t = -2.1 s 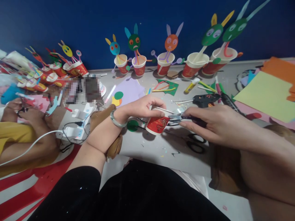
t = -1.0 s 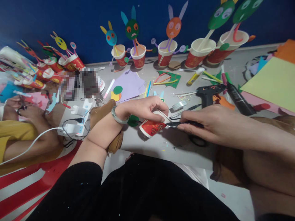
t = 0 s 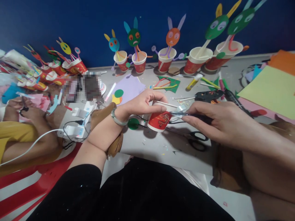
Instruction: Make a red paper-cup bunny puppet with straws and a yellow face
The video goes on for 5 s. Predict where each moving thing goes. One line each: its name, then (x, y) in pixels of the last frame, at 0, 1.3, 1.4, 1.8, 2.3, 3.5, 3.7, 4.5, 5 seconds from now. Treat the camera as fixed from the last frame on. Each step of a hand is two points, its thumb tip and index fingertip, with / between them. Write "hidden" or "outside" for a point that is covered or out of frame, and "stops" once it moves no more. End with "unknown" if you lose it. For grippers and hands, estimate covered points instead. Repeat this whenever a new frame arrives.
red paper cup: (159, 118) (169, 113) (169, 113) (169, 113) (168, 113) (168, 112) (172, 107) (176, 106) (177, 108)
purple thread snips: (184, 114) (186, 109) (187, 109) (189, 111) (190, 106) (191, 107) (192, 104) (188, 102) (188, 103)
left hand: (173, 114)/(160, 110) (175, 104)/(165, 104) (174, 106)/(164, 104) (174, 106)/(164, 104) (177, 105)/(166, 104) (176, 104)/(162, 102) (178, 97)/(163, 99) (180, 94)/(170, 100) (178, 94)/(170, 101)
right hand: (181, 116)/(189, 120) (184, 109)/(189, 113) (184, 109)/(188, 114) (185, 112)/(192, 119) (186, 108)/(193, 107) (185, 109)/(190, 107) (187, 106)/(192, 107) (184, 104)/(189, 104) (186, 104)/(190, 107)

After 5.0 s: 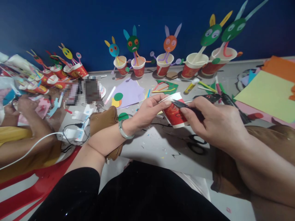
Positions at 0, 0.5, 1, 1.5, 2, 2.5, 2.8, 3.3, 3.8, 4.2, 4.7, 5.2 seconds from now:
red paper cup: (175, 112) (175, 112) (177, 112) (163, 122) (183, 110) (184, 119) (181, 121) (181, 121) (183, 107) (171, 101) (173, 106) (168, 119)
purple thread snips: (186, 107) (185, 107) (189, 104) (183, 110) (181, 105) (179, 102) (178, 99) (177, 99) (206, 85) (200, 101) (210, 91) (190, 103)
left hand: (175, 98)/(168, 104) (175, 98)/(170, 104) (175, 97)/(167, 103) (182, 107)/(167, 108) (173, 94)/(173, 100) (176, 115)/(177, 112) (171, 118)/(179, 110) (172, 119)/(173, 114) (174, 102)/(167, 95) (178, 109)/(174, 91) (168, 93)/(176, 97) (175, 114)/(167, 110)
right hand: (183, 108)/(188, 110) (182, 108)/(185, 110) (186, 105)/(189, 110) (175, 113)/(180, 117) unknown

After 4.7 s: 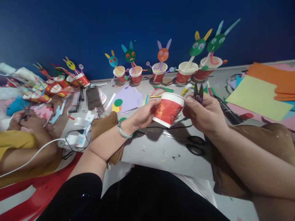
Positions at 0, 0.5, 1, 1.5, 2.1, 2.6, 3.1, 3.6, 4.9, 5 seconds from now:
red paper cup: (169, 109) (166, 122) (168, 122) (165, 110) (164, 105) (165, 104) (163, 104) (131, 90) (128, 97) (128, 97)
purple thread snips: (199, 95) (184, 107) (186, 105) (185, 105) (178, 107) (178, 107) (179, 105) (153, 144) (155, 143) (162, 143)
left hand: (164, 97)/(172, 102) (172, 116)/(164, 114) (174, 115)/(167, 115) (170, 104)/(166, 104) (168, 100)/(160, 105) (170, 102)/(159, 107) (165, 98)/(158, 102) (134, 90)/(135, 93) (152, 103)/(155, 102) (148, 95)/(151, 94)
right hand: (183, 97)/(187, 105) (167, 109)/(174, 113) (169, 106)/(174, 109) (170, 105)/(178, 106) (170, 108)/(173, 104) (171, 107)/(174, 107) (173, 106)/(175, 106) (155, 141)/(157, 139) (158, 143)/(161, 141) (167, 139)/(171, 140)

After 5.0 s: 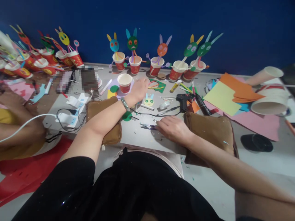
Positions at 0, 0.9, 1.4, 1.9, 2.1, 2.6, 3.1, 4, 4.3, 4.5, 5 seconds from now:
clear pen with black grip: hidden (183, 113) (178, 114) (189, 103) (170, 107) (167, 106) (175, 100) (177, 104) (177, 105) stops
left hand: (145, 85)/(147, 84) (152, 114)/(147, 109) (156, 123)/(152, 113) (154, 125)/(154, 112) (155, 126)/(155, 111) (154, 127)/(154, 111) (152, 127)/(153, 110) stops
right hand: (157, 124)/(160, 125) (179, 107)/(179, 110) (172, 105)/(171, 103) (175, 96)/(174, 93) (160, 101)/(157, 102) (159, 102)/(154, 102) (167, 94)/(163, 94) (162, 104)/(165, 104) unknown

